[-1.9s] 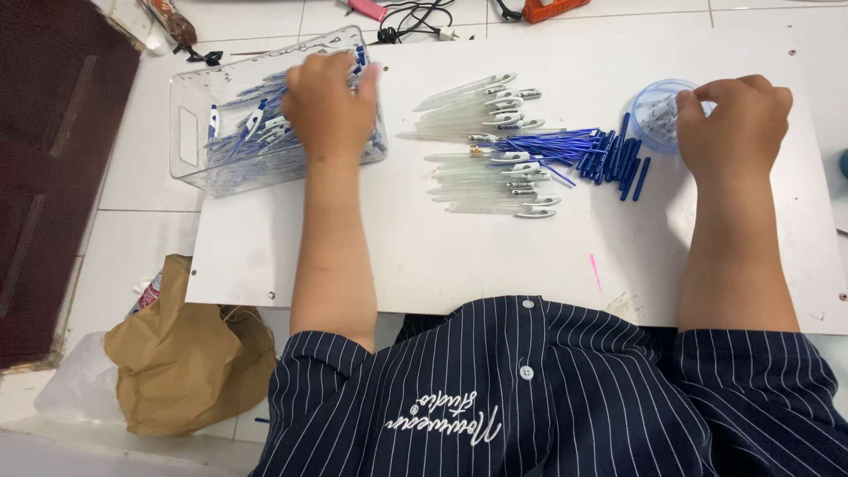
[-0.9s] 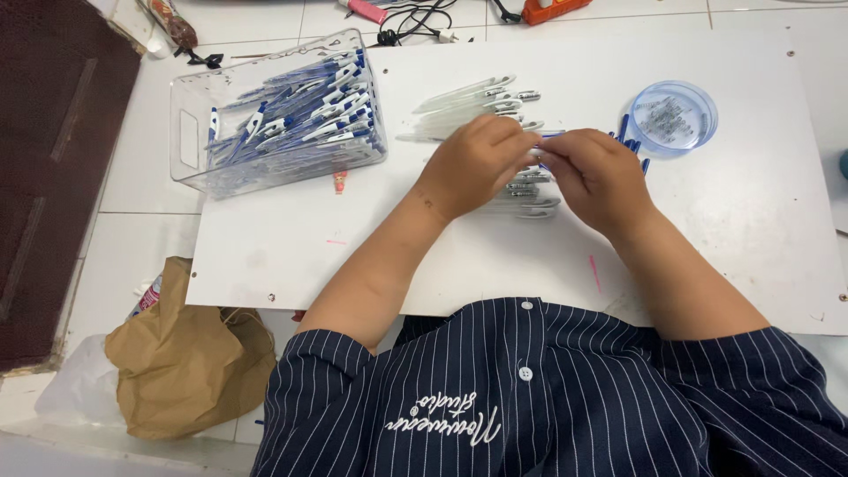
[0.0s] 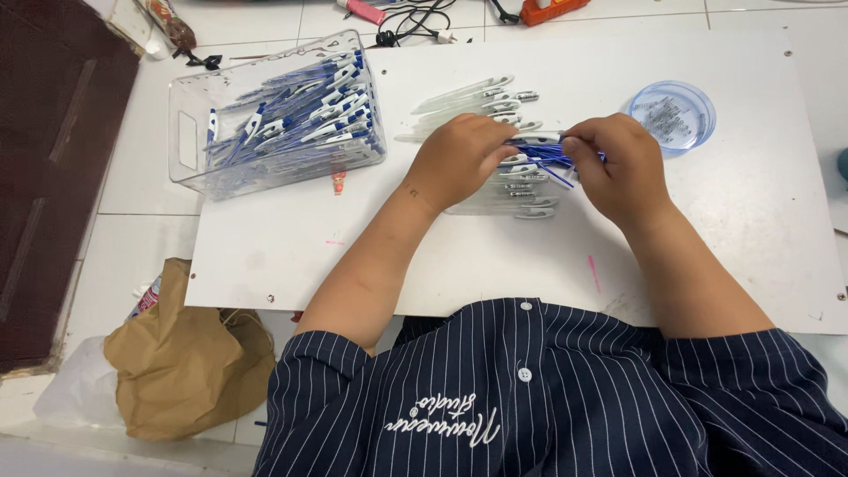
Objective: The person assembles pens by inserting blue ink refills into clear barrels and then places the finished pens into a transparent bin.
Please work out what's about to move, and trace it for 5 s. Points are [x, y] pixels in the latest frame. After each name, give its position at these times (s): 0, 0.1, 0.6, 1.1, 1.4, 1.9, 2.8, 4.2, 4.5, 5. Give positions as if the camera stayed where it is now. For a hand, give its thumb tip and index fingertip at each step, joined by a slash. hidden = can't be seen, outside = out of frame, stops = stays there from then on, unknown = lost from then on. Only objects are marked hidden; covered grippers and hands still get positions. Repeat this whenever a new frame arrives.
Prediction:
clear pen with white clip: [522, 136] [521, 136] [523, 136] [476, 113] [475, 111] [471, 113] [491, 119] [514, 133] [509, 156] [487, 159]
blue ink refill: hidden hidden hidden [569, 104] [580, 101] [568, 104] [561, 137] hidden hidden hidden
left hand: [512, 149]/[516, 136] [514, 149]/[517, 136] [518, 148]/[519, 136] [475, 122]/[473, 121] [472, 123]/[469, 121] [491, 121]/[487, 112] [486, 130]/[488, 134] [533, 149]/[539, 120] [515, 160]/[519, 153] [459, 91]/[441, 83]
right hand: [569, 136]/[568, 135] [569, 137]/[565, 139] [574, 128]/[566, 153] [663, 93]/[642, 125] [683, 89]/[660, 116] [662, 91]/[646, 117] [627, 137]/[610, 135] [538, 159]/[531, 152] [637, 100]/[631, 97] [709, 86]/[702, 89]

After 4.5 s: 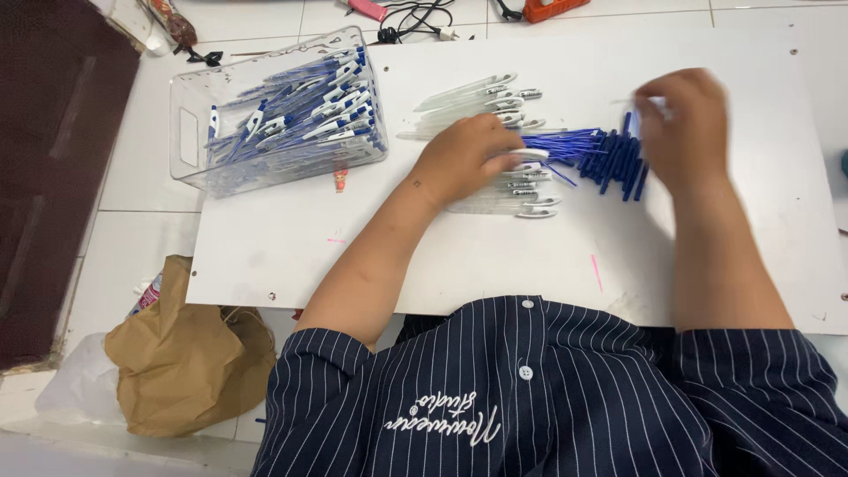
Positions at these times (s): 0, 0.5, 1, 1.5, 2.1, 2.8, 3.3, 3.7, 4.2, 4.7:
clear pen with white clip: [511, 155] [489, 158] [489, 158] [489, 158] hidden hidden hidden hidden hidden hidden
clear pen with white clip: hidden hidden [339, 100] [439, 77] [514, 151] [522, 137] stops
left hand: [517, 159]/[522, 152] [461, 89]/[443, 80] [345, 98]/[343, 110] [457, 89]/[450, 72] [534, 166]/[541, 137] [511, 144]/[514, 133] [504, 137]/[512, 130] [502, 138]/[507, 130] [505, 144]/[504, 134] [511, 147]/[498, 149]
right hand: [642, 98]/[636, 95] [714, 85]/[708, 87] [674, 101]/[674, 105] [617, 105]/[616, 96] [555, 149]/[551, 137] [582, 131]/[571, 148] [599, 122]/[594, 162] [595, 122]/[586, 157] [595, 137]/[588, 129] [592, 142]/[590, 138]

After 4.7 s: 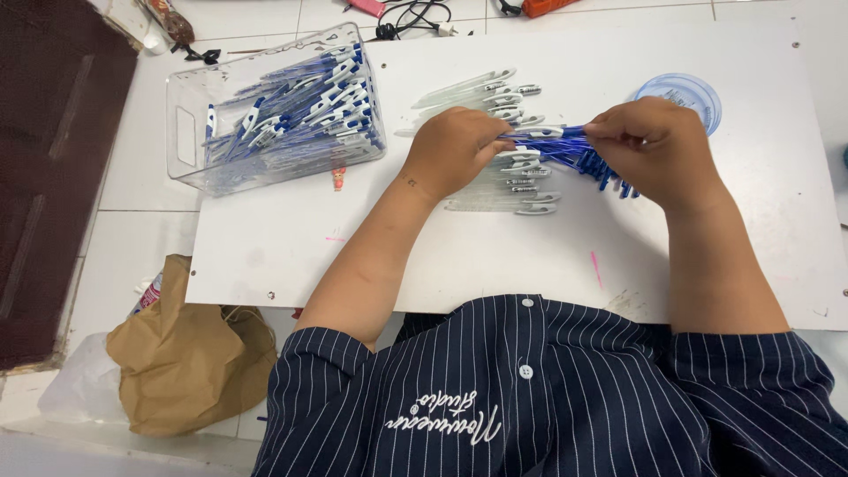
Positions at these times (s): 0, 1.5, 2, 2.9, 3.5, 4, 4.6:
clear pen with white clip: [517, 133] [505, 129] [473, 107] [529, 142] [501, 123] [488, 147] [484, 156]
blue ink refill: hidden [560, 129] [583, 100] hidden hidden hidden hidden
left hand: [511, 143]/[498, 145] [495, 137]/[487, 144] [479, 109]/[462, 131] [493, 119]/[527, 124] [482, 126]/[506, 107] [479, 153]/[484, 136] [371, 58]/[371, 64]
right hand: [592, 137]/[591, 134] [591, 144]/[586, 107] [633, 107]/[624, 107] [585, 106]/[548, 133] [598, 114]/[581, 123] [677, 96]/[665, 93] [700, 80]/[692, 87]

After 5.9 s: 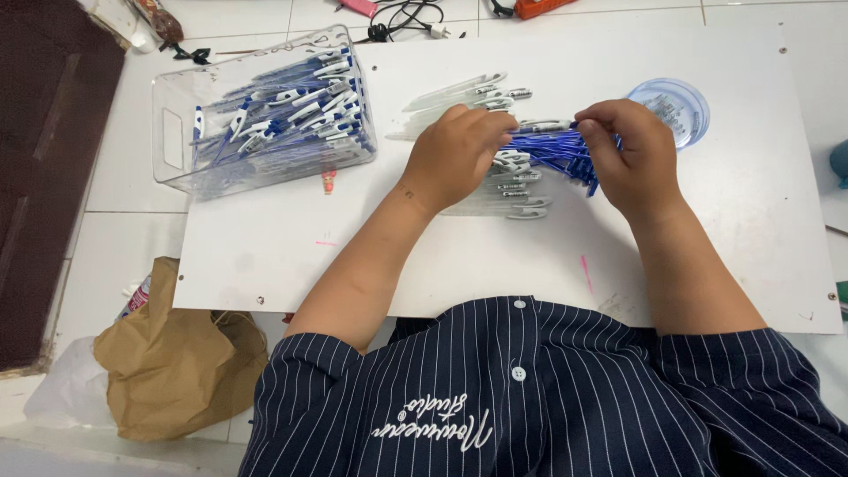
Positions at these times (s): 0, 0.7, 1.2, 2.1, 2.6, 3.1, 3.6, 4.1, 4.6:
clear pen with white clip: [522, 127] [510, 131] [483, 123] [510, 143] [456, 115] [512, 147] [514, 144] [471, 154] [466, 162]
blue pen plunger: [575, 125] [577, 123] [623, 130] hidden hidden hidden hidden hidden hidden
left hand: [503, 136]/[514, 125] [495, 133]/[499, 129] [467, 126]/[474, 121] [485, 135]/[496, 135] [448, 118]/[454, 113] [478, 138]/[504, 137] [480, 140]/[503, 138] [454, 151]/[459, 158] [439, 122]/[440, 117]
right hand: [588, 116]/[579, 112] [602, 109]/[597, 136] [639, 121]/[631, 123] [555, 147]/[545, 142] [578, 143]/[566, 135] [559, 136]/[530, 146] [559, 127]/[548, 140] [640, 96]/[638, 99] [648, 103]/[645, 101]

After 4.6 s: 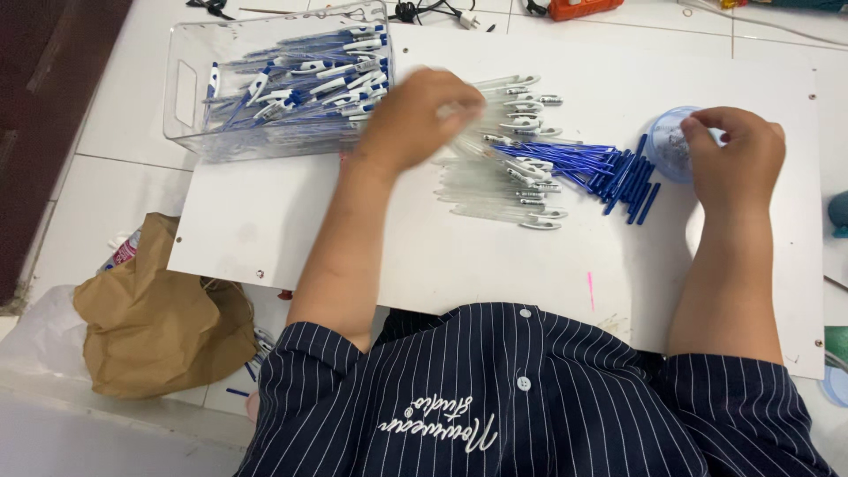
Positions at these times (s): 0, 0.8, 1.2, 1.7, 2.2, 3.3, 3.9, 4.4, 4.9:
clear pen with white clip: hidden [379, 3] [551, 142] [551, 147] [521, 121] [521, 126] [565, 155] [524, 103] [530, 110]
blue pen plunger: hidden hidden hidden [589, 146] [623, 124] [636, 147] hidden hidden hidden
blue ink refill: hidden hidden hidden hidden hidden hidden hidden [580, 129] [560, 140]
left hand: [479, 112]/[480, 108] [365, 24]/[367, 14] [545, 147]/[558, 129] [545, 155]/[556, 131] [518, 129]/[531, 111] [509, 136]/[527, 124] [554, 134]/[577, 155] [506, 108]/[531, 95] [510, 111]/[535, 104]
right hand: [691, 121]/[688, 119] [675, 116]/[672, 116] [596, 146]/[587, 137] [596, 145]/[582, 163] [662, 127]/[642, 149] [648, 155]/[633, 139] [602, 129]/[574, 159] [604, 137]/[600, 149] [565, 142]/[564, 126]

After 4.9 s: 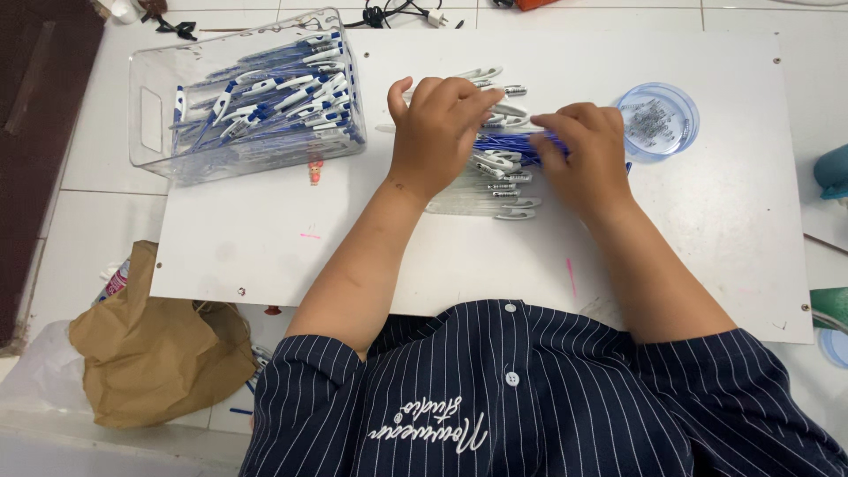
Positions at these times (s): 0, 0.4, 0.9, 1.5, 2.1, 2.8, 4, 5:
clear pen with white clip: [496, 107] [532, 142] [507, 118] [474, 115] hidden hidden hidden hidden
clear pen with white clip: hidden hidden hidden hidden hidden [298, 90] [514, 148] [485, 104]
left hand: [476, 110]/[499, 101] [512, 126]/[537, 144] [486, 121]/[509, 112] [464, 120]/[478, 104] [321, 55]/[315, 38] [289, 102]/[300, 96] [536, 164]/[539, 132] [470, 117]/[481, 105]
right hand: [536, 136]/[532, 120] [573, 114]/[543, 144] [597, 110]/[587, 118] [667, 91]/[665, 91] [694, 94]/[685, 91] [653, 113]/[650, 104] [554, 148]/[547, 141] [667, 92]/[655, 99]

